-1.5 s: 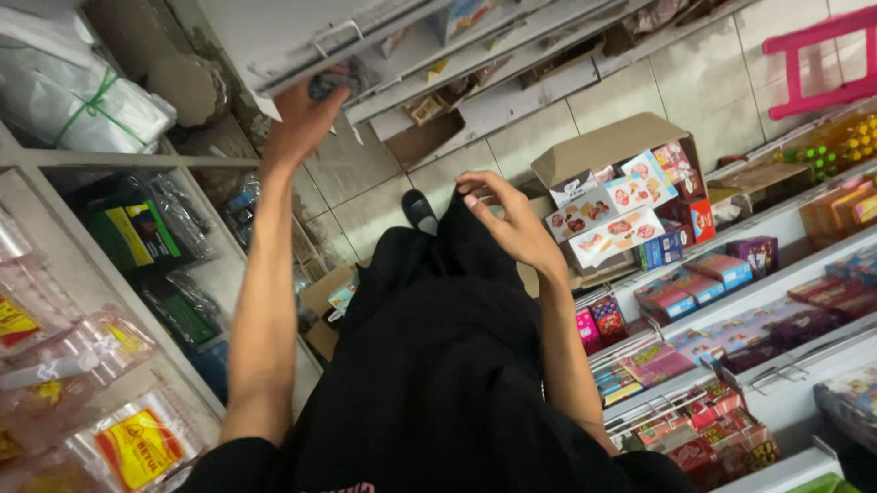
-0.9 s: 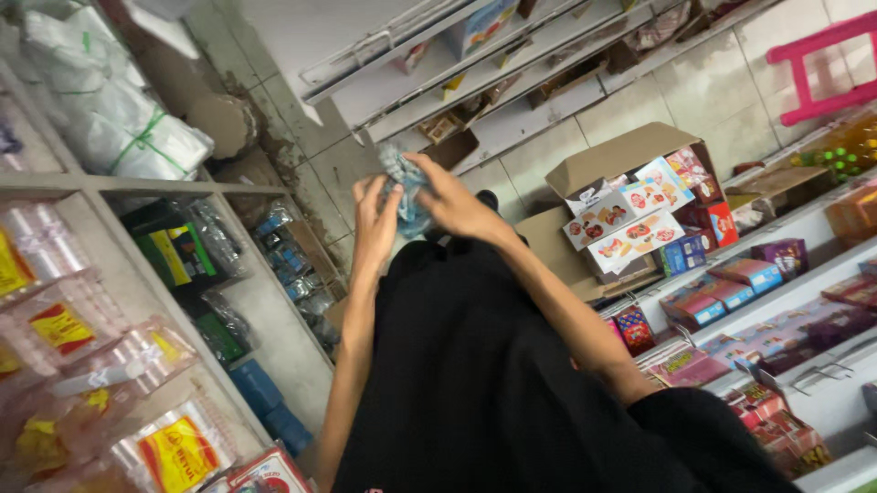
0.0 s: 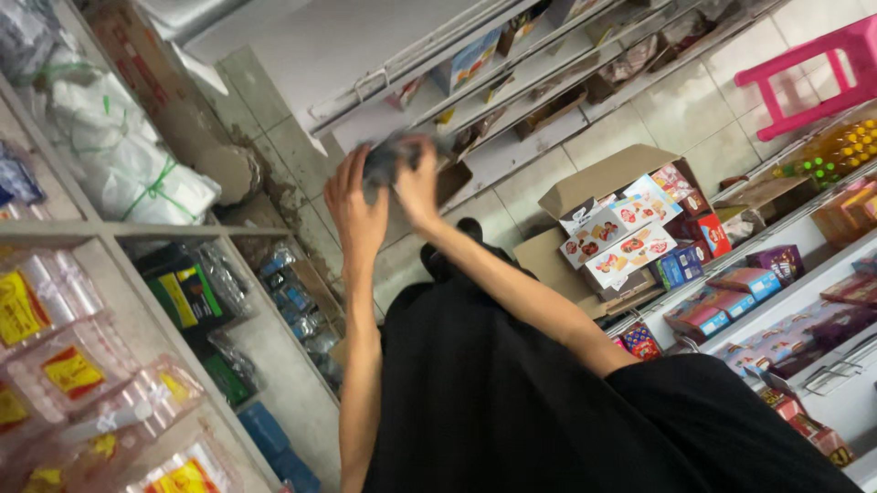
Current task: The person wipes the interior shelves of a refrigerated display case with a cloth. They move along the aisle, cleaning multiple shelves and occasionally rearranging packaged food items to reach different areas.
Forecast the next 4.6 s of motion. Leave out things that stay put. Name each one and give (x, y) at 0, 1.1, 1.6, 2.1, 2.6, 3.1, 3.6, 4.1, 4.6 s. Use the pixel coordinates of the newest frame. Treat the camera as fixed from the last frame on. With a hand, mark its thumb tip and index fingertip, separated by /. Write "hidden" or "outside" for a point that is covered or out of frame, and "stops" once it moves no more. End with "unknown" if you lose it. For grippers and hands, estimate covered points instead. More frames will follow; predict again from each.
blue-grey checked cloth: (386, 160) (460, 113) (427, 138) (450, 119) (473, 149) (477, 201) (447, 241) (431, 227) (438, 193)
left hand: (380, 186)/(364, 148) (379, 194)/(363, 152) (405, 186)/(386, 147) (476, 144)/(479, 98) (472, 162)/(461, 143) (451, 250)/(439, 207) (426, 273)/(414, 259) (398, 237)/(408, 226) (437, 223)/(424, 186)
right hand: (399, 148)/(401, 130) (516, 85)/(499, 87) (444, 111)/(448, 101) (467, 127)/(476, 119) (494, 156)/(504, 126) (475, 231)/(457, 225) (470, 224)/(452, 194) (454, 196)/(458, 184) (446, 228)/(467, 173)

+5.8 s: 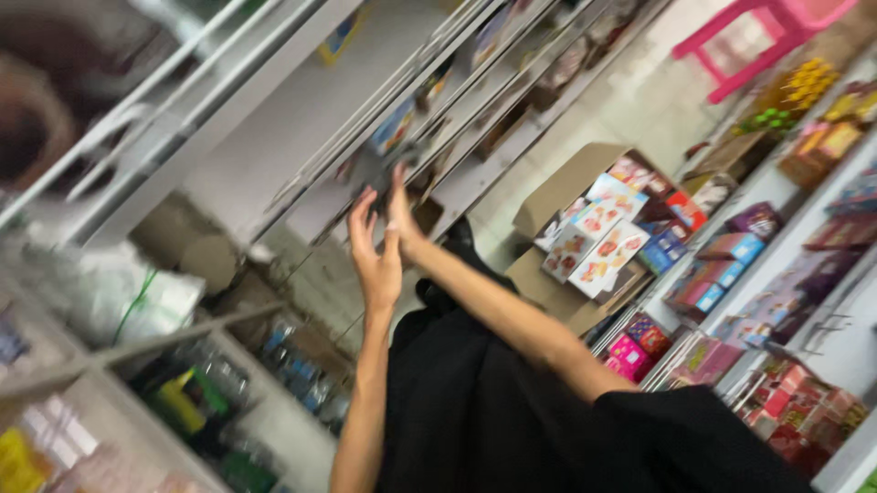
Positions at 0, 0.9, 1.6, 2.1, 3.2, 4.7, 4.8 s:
blue-grey checked cloth: (374, 170) (549, 13) outside outside (360, 224) (681, 314) (707, 317)
left hand: (393, 225)/(372, 197) (542, 70)/(552, 41) (544, 84)/(563, 23) (547, 93)/(559, 60) (342, 290)/(334, 280) (574, 165)/(600, 153) (592, 156)/(616, 142)
right hand: (385, 165)/(398, 140) outside outside outside (369, 230)/(380, 220) (697, 324)/(709, 321) (701, 311)/(715, 308)

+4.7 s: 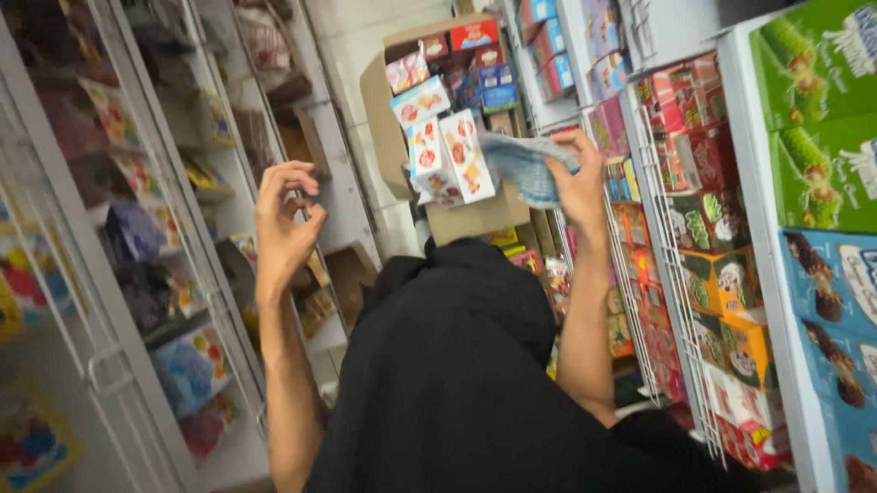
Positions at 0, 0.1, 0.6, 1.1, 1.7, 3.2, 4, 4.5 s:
blue-grey checked cloth: (528, 164) (543, 146) (441, 173) (395, 163) (323, 203) (297, 151) outside outside
left hand: (317, 208)/(315, 184) (317, 185)/(311, 161) (412, 190)/(409, 133) (382, 179)/(400, 195) (299, 208)/(330, 202) (268, 150)/(272, 134) outside outside
right hand: (544, 158)/(549, 145) (535, 148)/(540, 133) (454, 172)/(436, 146) (385, 106)/(384, 75) (349, 245)/(331, 228) (307, 137)/(311, 108) outside outside

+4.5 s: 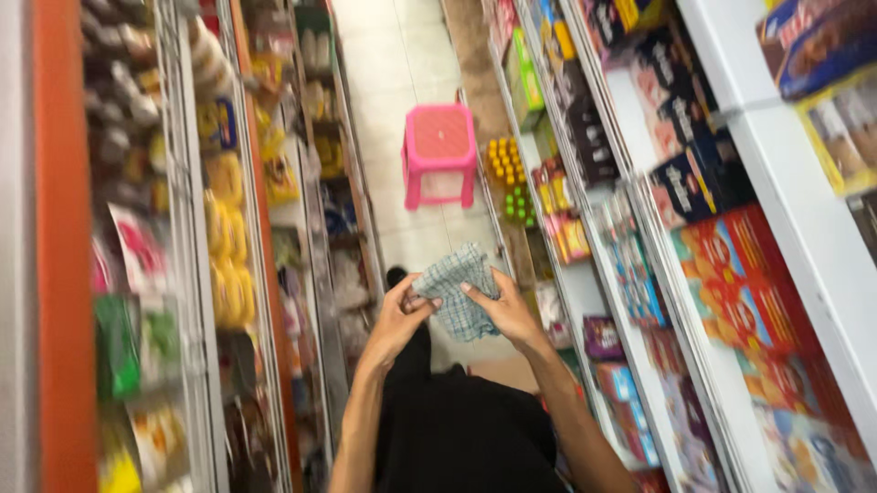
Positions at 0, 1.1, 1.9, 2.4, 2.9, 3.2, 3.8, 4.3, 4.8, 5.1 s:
blue-grey checked cloth: (458, 289) (317, 97) (296, 251) outside outside outside outside outside outside outside
left hand: (438, 302)/(438, 277) (333, 108)/(294, 96) (353, 303)/(335, 317) outside outside outside outside outside outside outside
right hand: (465, 286)/(466, 270) (321, 88)/(304, 77) (284, 243)/(246, 259) outside outside outside outside outside outside outside

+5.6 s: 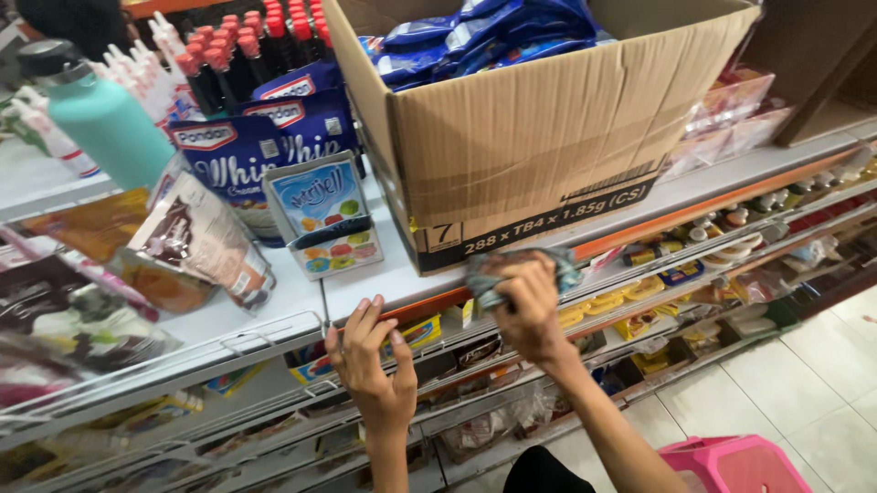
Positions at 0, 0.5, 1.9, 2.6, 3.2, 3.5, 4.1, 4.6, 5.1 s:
blue-grey checked cloth: (521, 275) (528, 274) (745, 202) (720, 201) (793, 178) (735, 199) (788, 183) (854, 160) (802, 175)
left hand: (393, 328)/(391, 319) (502, 303)/(485, 287) (690, 238)/(689, 237) (681, 242)/(685, 237) (681, 245)/(686, 243) (677, 245)/(683, 241) stops
right hand: (498, 293)/(502, 288) (509, 302)/(510, 291) (732, 227)/(738, 220) (695, 224)/(704, 207) (773, 186)/(775, 175) (717, 218)/(720, 205) (768, 190)/(770, 179) (847, 147)/(836, 146) (782, 176)/(784, 165)

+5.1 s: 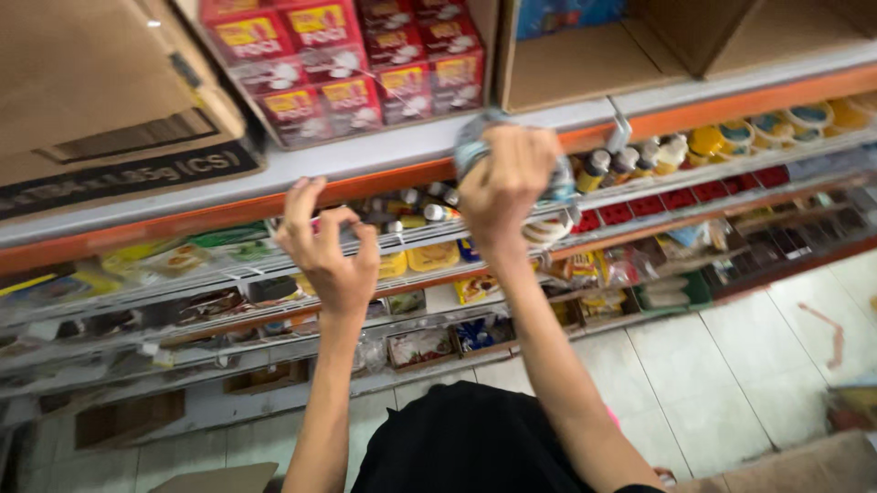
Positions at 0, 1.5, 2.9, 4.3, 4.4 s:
blue-grey checked cloth: (514, 156) (314, 203) (6, 276) (46, 263) (64, 261)
left hand: (356, 222)/(353, 224) (255, 244)/(215, 208) outside outside outside
right hand: (493, 155)/(487, 140) (298, 222)/(266, 196) (13, 307)/outside (2, 293)/outside (11, 293)/(19, 253)

